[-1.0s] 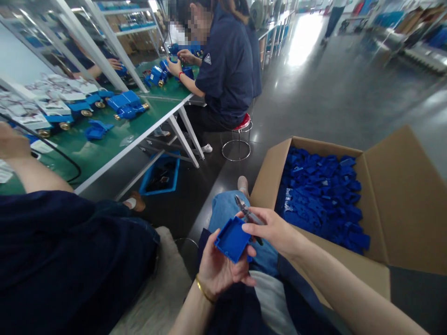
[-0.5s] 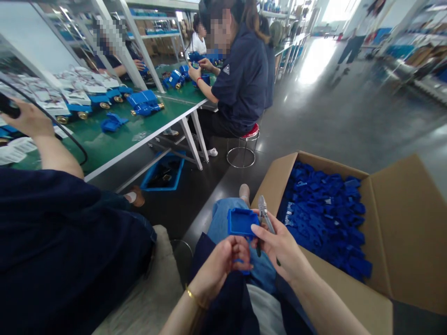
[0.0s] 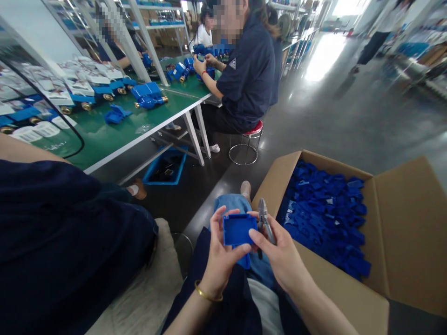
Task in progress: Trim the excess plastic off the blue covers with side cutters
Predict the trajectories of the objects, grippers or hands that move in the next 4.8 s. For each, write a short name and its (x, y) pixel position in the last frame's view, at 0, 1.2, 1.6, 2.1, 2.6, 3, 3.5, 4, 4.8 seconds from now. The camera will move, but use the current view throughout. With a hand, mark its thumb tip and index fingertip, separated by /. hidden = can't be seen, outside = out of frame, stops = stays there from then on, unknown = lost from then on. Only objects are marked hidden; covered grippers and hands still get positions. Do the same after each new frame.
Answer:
side cutters: (263, 221) (278, 234) (289, 255) (283, 256) (282, 256) (283, 257) (283, 257) (284, 259) (285, 260)
blue plastic cover: (240, 231) (237, 236) (237, 240) (239, 241) (240, 243) stops
left hand: (250, 242)/(226, 210) (258, 249)/(236, 222) (257, 250)/(236, 224) (258, 251)/(239, 225) (258, 254)/(240, 226) (258, 255)/(240, 228) (257, 257)/(241, 229) (259, 258)/(242, 229) (260, 261)/(244, 230)
right hand: (250, 228)/(248, 216) (265, 246)/(261, 229) (308, 253)/(281, 237) (308, 252)/(281, 241) (307, 251)/(283, 242) (306, 250)/(283, 243) (304, 251)/(282, 245) (307, 253)/(284, 249) (309, 253)/(284, 249)

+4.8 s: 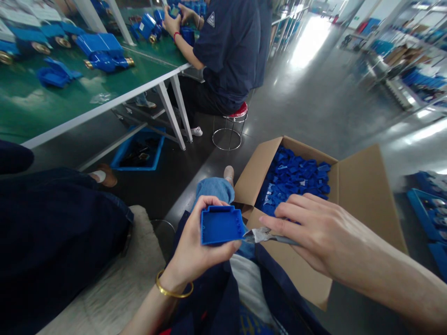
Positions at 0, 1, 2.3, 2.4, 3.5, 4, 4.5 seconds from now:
right hand: (286, 227)/(263, 225) (282, 229)/(264, 230) (283, 229)/(264, 230) (283, 230)/(265, 231) (284, 231)/(264, 232) (283, 234)/(266, 233) (273, 229)/(262, 223)

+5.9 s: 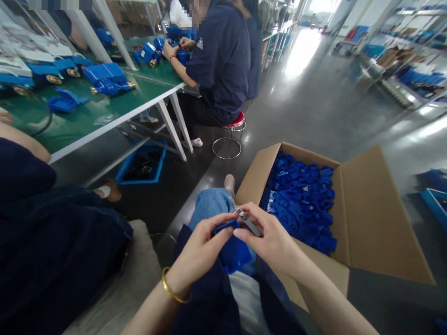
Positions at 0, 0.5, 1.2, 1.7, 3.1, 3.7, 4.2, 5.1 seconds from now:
side cutters: (249, 224) (249, 237) (246, 237) (247, 237) (244, 239) (247, 244) (245, 246) (256, 227)
blue plastic cover: (226, 227) (229, 240) (225, 240) (225, 240) (226, 242) (227, 248) (221, 257) (198, 258)
left hand: (235, 228)/(244, 222) (224, 223)/(232, 220) (221, 230)/(233, 219) (220, 229)/(232, 220) (219, 229)/(230, 221) (221, 233)/(234, 227) (226, 237)/(239, 235) (215, 244)/(216, 241)
right hand: (237, 230)/(233, 220) (251, 240)/(243, 224) (250, 240)/(241, 226) (251, 241)/(241, 226) (249, 246)/(240, 229) (247, 251)/(237, 235) (240, 267)/(245, 275) (266, 246)/(245, 225)

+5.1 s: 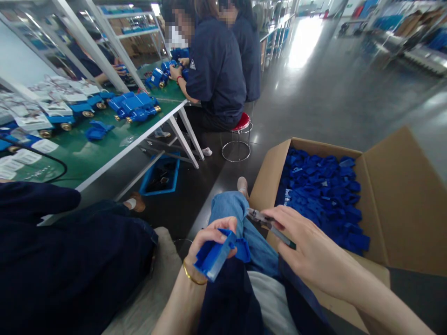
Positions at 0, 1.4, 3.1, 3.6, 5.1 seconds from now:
side cutters: (267, 224) (283, 194) hidden (270, 242) (245, 240)
blue plastic cover: (215, 254) (239, 255) (236, 244) (236, 250) hidden
left hand: (229, 241)/(231, 238) (246, 238)/(241, 237) (236, 236)/(244, 233) (239, 239)/(245, 239) unknown
right hand: (279, 242)/(257, 223) (292, 211)/(283, 180) unknown

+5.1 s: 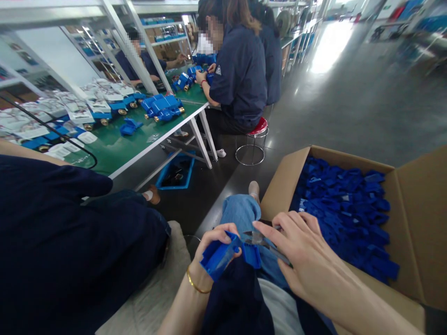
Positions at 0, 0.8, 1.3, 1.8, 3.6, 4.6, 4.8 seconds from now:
side cutters: (264, 242) (260, 238) (257, 237) (299, 219) (276, 215) (274, 219) (269, 223)
blue plastic cover: hidden (226, 256) (233, 253) (190, 244) (106, 135) hidden hidden
blue plastic cover: (251, 255) (251, 255) (251, 255) (251, 255) (251, 255) (245, 238) (247, 238)
right hand: (282, 249)/(254, 228) (275, 246)/(254, 223) (276, 250)/(257, 232) (300, 221)/(288, 204) (267, 210)/(269, 206) (262, 222)/(267, 222) (258, 229)/(261, 226)

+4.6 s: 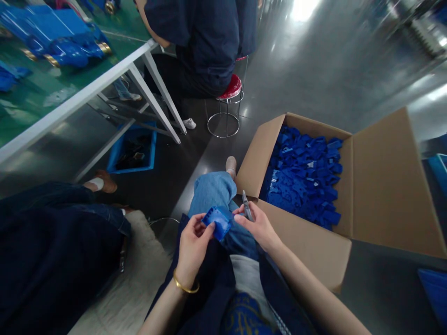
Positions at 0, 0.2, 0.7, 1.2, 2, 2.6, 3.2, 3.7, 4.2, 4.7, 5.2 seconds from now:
side cutters: (247, 208) (242, 216) (253, 224) (288, 220) (237, 263) (236, 265) (235, 266) (236, 267) (236, 269) stops
blue plastic cover: (217, 223) (220, 224) (231, 231) (223, 235) (225, 256) (221, 257) (220, 259) stops
left hand: (217, 221)/(210, 217) (222, 224)/(211, 215) (232, 250)/(222, 217) (229, 252)/(216, 225) (245, 289)/(233, 237) (249, 291)/(238, 239) (250, 297)/(237, 241) (251, 298)/(239, 242) (252, 299)/(241, 243) (252, 302)/(242, 244) (250, 304)/(240, 245)
right hand: (234, 215)/(239, 213) (229, 227)/(233, 218) (236, 230)/(238, 223) (276, 211)/(277, 212) (261, 254)/(237, 244) (251, 259)/(234, 250) (252, 261)/(233, 249) (251, 261)/(234, 250) (255, 263)/(235, 251) (254, 263)/(240, 254) (248, 265)/(239, 256)

